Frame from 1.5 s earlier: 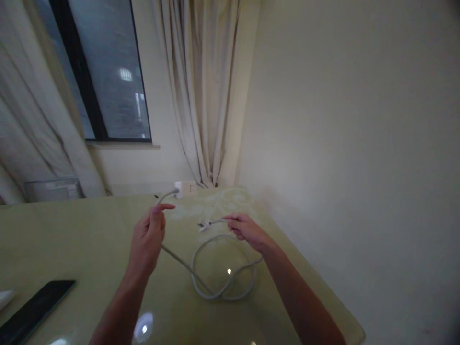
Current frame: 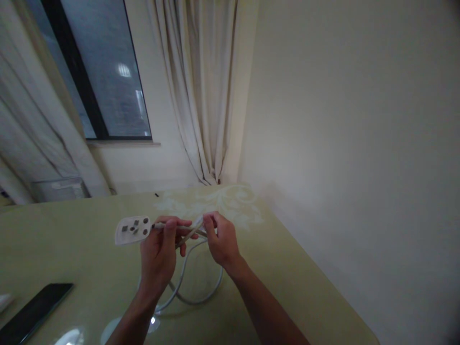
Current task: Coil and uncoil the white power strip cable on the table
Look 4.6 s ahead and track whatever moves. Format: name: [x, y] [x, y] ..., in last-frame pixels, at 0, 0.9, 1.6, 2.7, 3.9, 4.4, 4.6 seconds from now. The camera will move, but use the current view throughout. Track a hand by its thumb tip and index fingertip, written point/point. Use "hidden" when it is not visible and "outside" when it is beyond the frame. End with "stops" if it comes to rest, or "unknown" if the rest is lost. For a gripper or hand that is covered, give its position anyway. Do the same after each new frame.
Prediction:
white power strip with cable: [185, 251] [172, 286] [198, 248] [201, 239] [195, 229] [185, 232] [182, 238]
left hand: [176, 217]/[180, 225] [165, 211]/[168, 216] [103, 224]/[94, 232] [96, 213]/[97, 217] [199, 221]/[192, 223] [178, 212]/[182, 219] [175, 213]/[183, 225]
right hand: [202, 216]/[202, 216] [180, 269]/[172, 269] [268, 240]/[270, 238] [323, 204]/[322, 219] [197, 210]/[191, 217] [205, 203]/[201, 219] [196, 210]/[197, 219]

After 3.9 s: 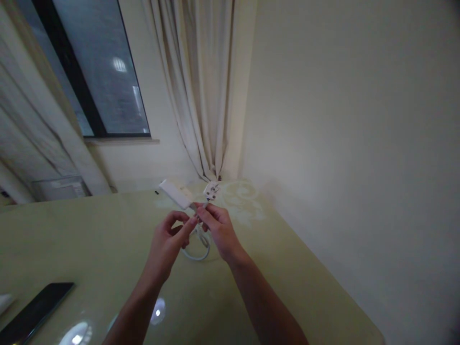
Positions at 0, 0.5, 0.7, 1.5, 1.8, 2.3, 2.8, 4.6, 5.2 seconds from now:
white power strip with cable: [195, 228] [185, 231] [183, 237] [174, 255] [177, 260] [222, 242] [222, 247] [217, 242] [179, 243]
left hand: [200, 220]/[193, 221] [177, 210]/[182, 218] [174, 212]/[183, 224] [148, 211]/[152, 215] [160, 210]/[158, 215] [139, 212]/[135, 221] [205, 276]/[208, 250] [148, 250]/[154, 257] [157, 220]/[159, 219]
right hand: [197, 208]/[191, 216] [205, 201]/[201, 217] [197, 208]/[197, 217] [175, 243]/[177, 235] [184, 246]/[181, 238] [244, 221]/[245, 223] [235, 216]/[235, 221] [254, 207]/[255, 220] [199, 199]/[204, 211]

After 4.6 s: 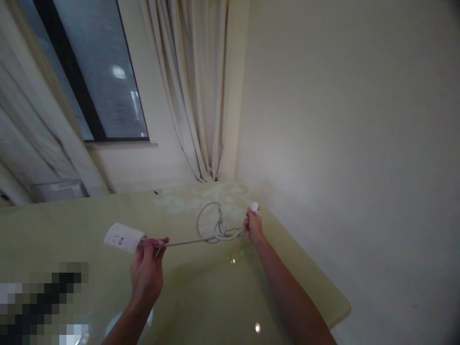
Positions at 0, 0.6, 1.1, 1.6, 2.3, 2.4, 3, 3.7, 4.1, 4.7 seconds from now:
white power strip with cable: [212, 233] [177, 233] [160, 234] [144, 237] [139, 237] [139, 238] [137, 237] [151, 233] [179, 213] [188, 216]
left hand: [150, 238]/[155, 246] [158, 214]/[159, 214] [137, 227]/[138, 223] [129, 221]/[133, 221] [110, 270]/[138, 248] [107, 273]/[137, 250] [135, 262]/[143, 250] [159, 228]/[154, 233] [187, 211]/[176, 211] [184, 210]/[180, 211]
right hand: [245, 202]/[247, 214] [196, 195]/[200, 206] [164, 236]/[164, 230] [147, 254]/[147, 226] [203, 255]/[198, 253] [202, 254]/[197, 253] [202, 251]/[197, 249] [204, 246]/[203, 243] [207, 212]/[214, 198] [201, 200]/[208, 191]

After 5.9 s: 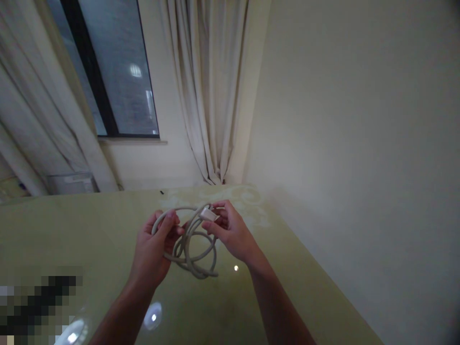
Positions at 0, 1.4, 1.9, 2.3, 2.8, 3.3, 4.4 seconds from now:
white power strip with cable: [190, 240] [187, 242] [188, 262] [188, 261] [187, 260] [184, 260] [197, 235]
right hand: [203, 221]/[211, 210] [213, 210]/[211, 205] [222, 208]/[212, 208] [222, 209]/[214, 206] [225, 207]/[218, 203] [212, 209]/[205, 197] [232, 207]/[228, 210]

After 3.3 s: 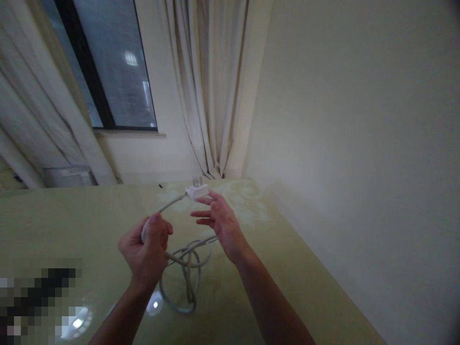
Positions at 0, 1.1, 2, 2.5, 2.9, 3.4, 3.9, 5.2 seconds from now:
white power strip with cable: [183, 254] [196, 228] [189, 234] [201, 231] [203, 238] [200, 247] [196, 242] [186, 240]
left hand: [158, 214]/[161, 240] [131, 201]/[139, 197] [162, 203]/[169, 208] [190, 220]/[194, 229] [206, 240]/[196, 255] [208, 232]/[200, 238] [199, 229]/[197, 230] [167, 230]/[171, 233]
right hand: [211, 203]/[204, 190] [231, 201]/[228, 204] [197, 221]/[194, 223] [215, 203]/[215, 201] [206, 219]/[205, 218] [205, 229]/[206, 223] [198, 247]/[199, 222] [262, 190]/[267, 175]

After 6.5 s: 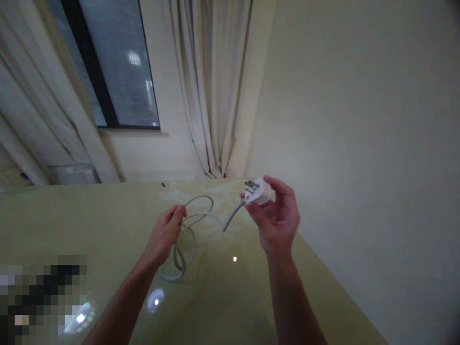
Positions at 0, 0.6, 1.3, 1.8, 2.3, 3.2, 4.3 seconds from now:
white power strip with cable: [193, 228] [200, 234] [203, 237] [195, 231] [191, 240] [206, 237] [193, 220]
left hand: [186, 205]/[185, 218] [189, 205]/[187, 218] [214, 224]/[207, 232] [127, 192]/[135, 199] [126, 191]/[129, 188] [208, 224]/[204, 219] [191, 207]/[187, 222]
right hand: [246, 204]/[267, 180] [207, 209]/[221, 196] [207, 204]/[209, 197] [242, 200]/[235, 195] [251, 196]/[250, 196] [202, 170]/[200, 180] [213, 204]/[205, 213]

